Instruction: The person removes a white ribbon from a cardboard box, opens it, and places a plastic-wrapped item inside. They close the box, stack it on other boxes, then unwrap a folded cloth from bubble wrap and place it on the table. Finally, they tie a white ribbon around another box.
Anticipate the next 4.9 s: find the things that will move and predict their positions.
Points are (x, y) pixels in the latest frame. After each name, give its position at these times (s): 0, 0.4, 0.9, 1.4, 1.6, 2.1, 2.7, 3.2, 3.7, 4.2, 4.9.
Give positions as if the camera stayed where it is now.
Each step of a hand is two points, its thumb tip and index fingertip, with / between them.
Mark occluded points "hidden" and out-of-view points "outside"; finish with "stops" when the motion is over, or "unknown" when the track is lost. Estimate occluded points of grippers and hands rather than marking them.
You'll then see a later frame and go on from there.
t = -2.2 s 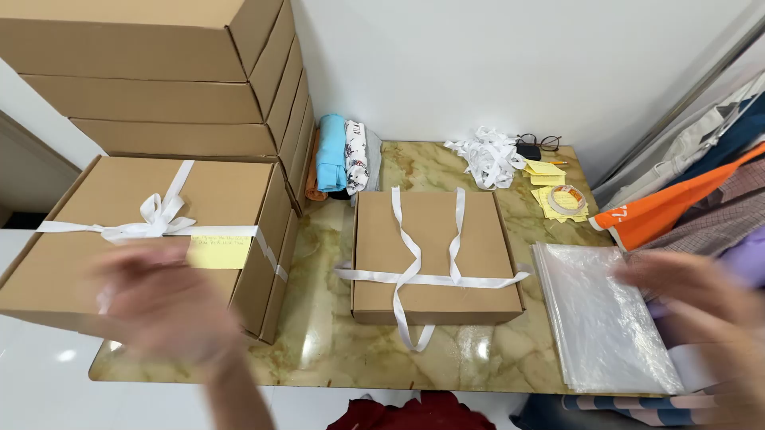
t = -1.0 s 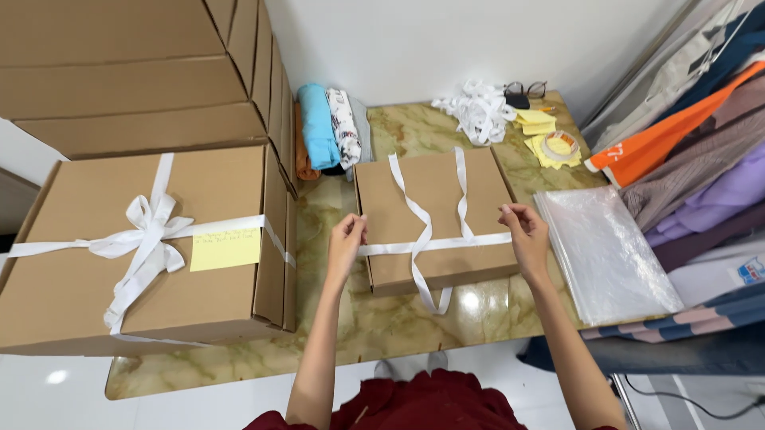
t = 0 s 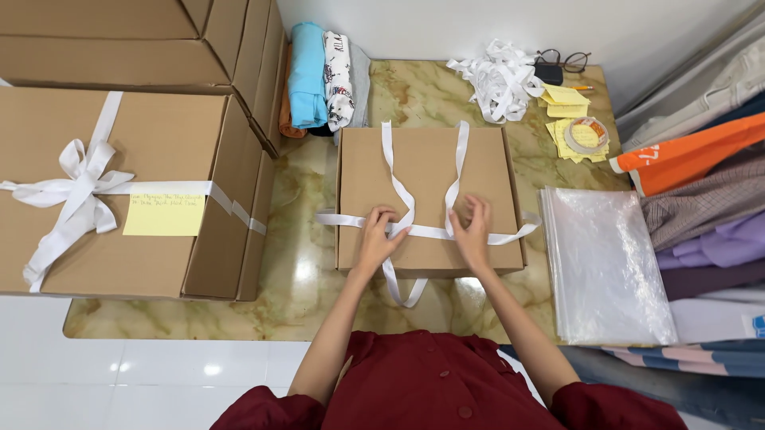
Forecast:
white ribbon: (428, 232) (426, 233) (422, 228) (421, 235) (423, 232) (444, 186) (423, 299) (415, 333) (406, 313) (413, 309) (573, 291)
brown cardboard box: (428, 199) (428, 199) (428, 199) (428, 199) (428, 199) (428, 199) (428, 199) (428, 199) (428, 199) (417, 202) (398, 211)
left hand: (410, 229)/(398, 220) (403, 209)/(404, 211) (327, 208)/(310, 204) (383, 236)/(369, 232) (355, 236)/(334, 234) (332, 185)/(316, 205) (347, 282)/(325, 265) (351, 299)/(354, 303) (419, 336)/(418, 342) (373, 253)/(381, 276) (349, 245)/(354, 256)
right hand: (450, 211)/(465, 196) (430, 219)/(442, 215) (515, 181)/(525, 177) (467, 242)/(476, 245) (507, 231)/(516, 232) (555, 173)/(558, 182) (500, 277)/(506, 278) (458, 303)/(454, 305) (399, 288)/(385, 297) (413, 285)/(414, 287) (630, 299)/(637, 294)

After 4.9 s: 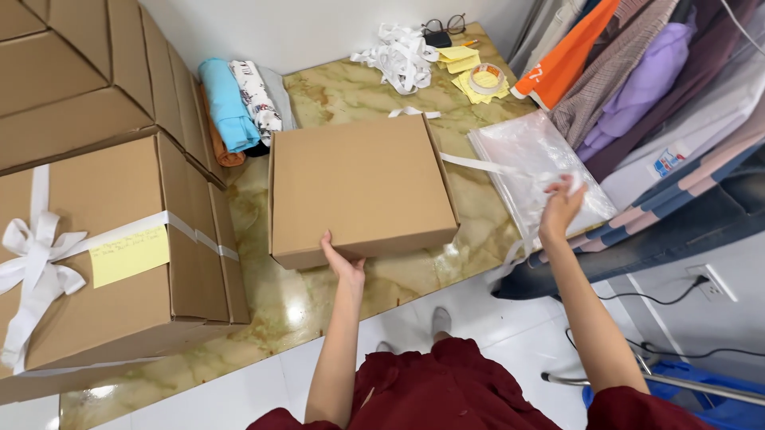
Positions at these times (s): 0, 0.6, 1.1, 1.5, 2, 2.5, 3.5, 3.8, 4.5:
white ribbon: (526, 197) (503, 173) (501, 189) (480, 159) (475, 142) (479, 156) (444, 87) (435, 64) (427, 51)
left hand: (323, 222)/(333, 240) (429, 203)/(404, 194) (467, 167)/(465, 169) (474, 165)/(483, 172) (460, 110)/(466, 118) (470, 155)/(481, 146) (429, 68)/(432, 72) (425, 42)/(426, 39) (392, 31)/(394, 29)
right hand: (569, 183)/(572, 177) (499, 163)/(504, 143) (510, 153)/(507, 171) (469, 118)/(464, 121) (488, 127)/(491, 135) (457, 123)/(458, 133) (443, 54)/(442, 66) (432, 59)/(430, 55) (438, 21)/(449, 3)

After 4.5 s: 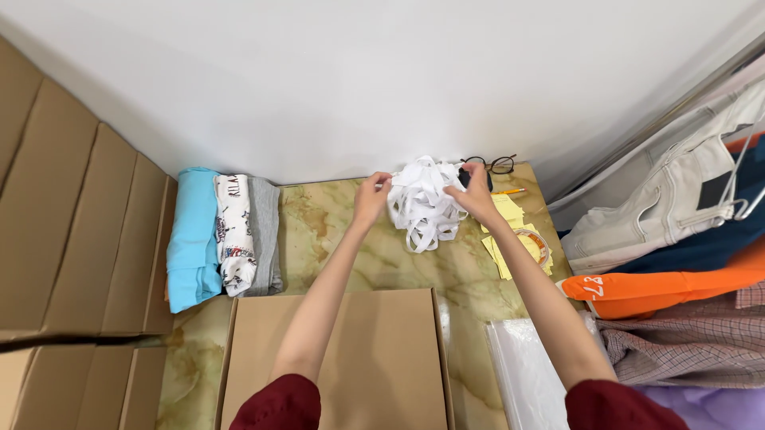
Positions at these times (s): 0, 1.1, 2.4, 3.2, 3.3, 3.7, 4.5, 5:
brown cardboard box: (338, 364) (344, 367) (320, 410) (315, 410) (306, 407) (320, 327) (308, 310) (310, 306)
left hand: (389, 182)/(392, 177) outside outside outside outside/(108, 415) (157, 313)/(155, 303) (154, 307)/(150, 299) (213, 399)/(221, 391)
right hand: (444, 188)/(464, 166) outside/(462, 419) outside outside outside (378, 409)/(372, 392) (377, 335)/(372, 326) (404, 383)/(413, 356)

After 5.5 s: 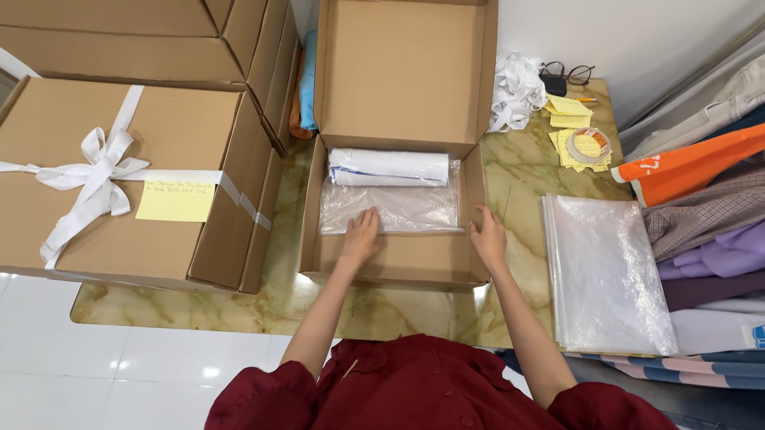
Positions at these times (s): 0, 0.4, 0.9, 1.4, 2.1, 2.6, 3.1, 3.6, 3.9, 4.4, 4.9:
brown cardboard box: (400, 149) (400, 149) (400, 149) (400, 149) (401, 155) (396, 167) (395, 232) (401, 230) (400, 229) (412, 225) (410, 221)
clear plastic bag with rolled white cloth: (390, 188) (390, 185) (276, 212) (270, 224) (262, 217) stops
left hand: (378, 246)/(379, 220) (365, 188)/(374, 177) (262, 192)/(262, 179) (261, 203)/(261, 178) (319, 105)/(314, 118) (307, 157)/(306, 156) (302, 202)/(310, 190) (323, 193)/(304, 176) (312, 249)/(305, 229) (311, 224)/(298, 205) (340, 259)/(308, 233)
right hand: (473, 225)/(477, 206) (476, 225)/(474, 205) (476, 224)/(474, 204) (477, 225)/(475, 207) (475, 230)/(472, 205) (476, 209)/(484, 197) (466, 196)/(470, 181) (465, 214)/(481, 187) (485, 265)/(492, 236) (528, 257)/(540, 216) (495, 269)/(513, 252)

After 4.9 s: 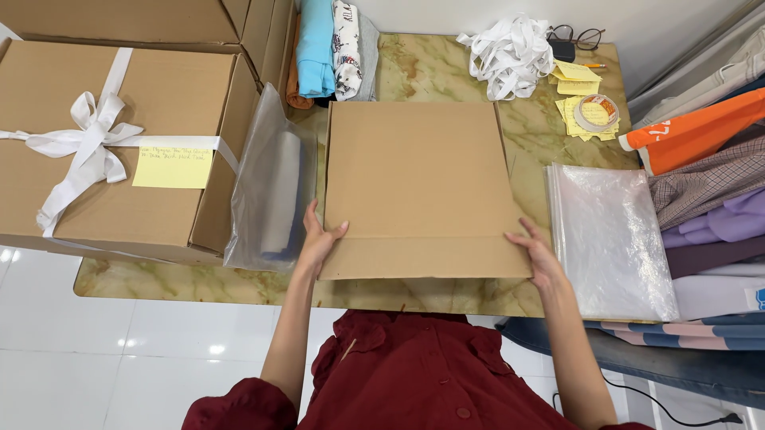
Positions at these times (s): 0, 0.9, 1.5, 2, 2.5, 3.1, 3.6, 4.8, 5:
brown cardboard box: (418, 189) (418, 189) (417, 182) (417, 172) (420, 172) (467, 55) outside hidden outside
left hand: (349, 224)/(316, 199) (350, 217)/(325, 232) (330, 221)/(325, 231) (329, 220)/(328, 226) (350, 197)/(339, 207) (328, 132)/(319, 124) outside unknown
right hand: (506, 234)/(524, 218) (496, 227)/(509, 238) (410, 253)/(416, 205) (381, 242)/(384, 200) (507, 212)/(508, 211) (577, 172)/(555, 168) (517, 117)/(511, 84) unknown

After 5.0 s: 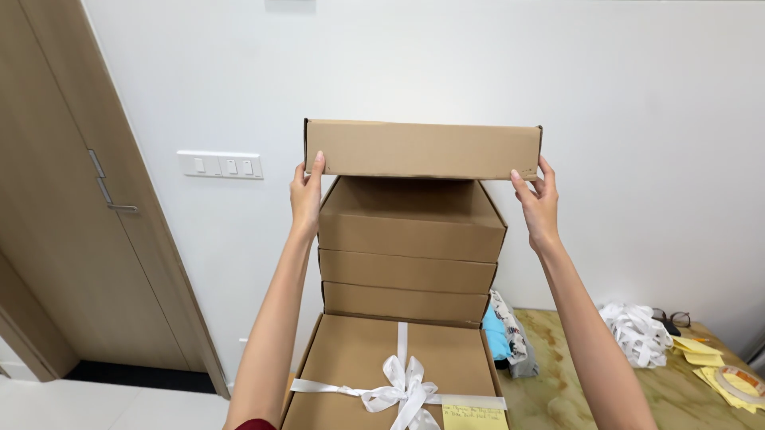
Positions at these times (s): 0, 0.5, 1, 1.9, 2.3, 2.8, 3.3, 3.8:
brown cardboard box: (422, 150) (407, 175) (413, 177) (417, 198) (417, 198) (417, 198) hidden hidden
left hand: (321, 154)/(313, 160) (326, 181)/(316, 181) (323, 194)/(321, 191) (383, 248)/(377, 233) (496, 429)/(509, 421) outside outside (554, 419)/(558, 422)
right hand: (513, 171)/(537, 155) (499, 189)/(507, 182) (501, 198)/(510, 192) (528, 248)/(533, 234) outside outside outside (660, 424)/outside

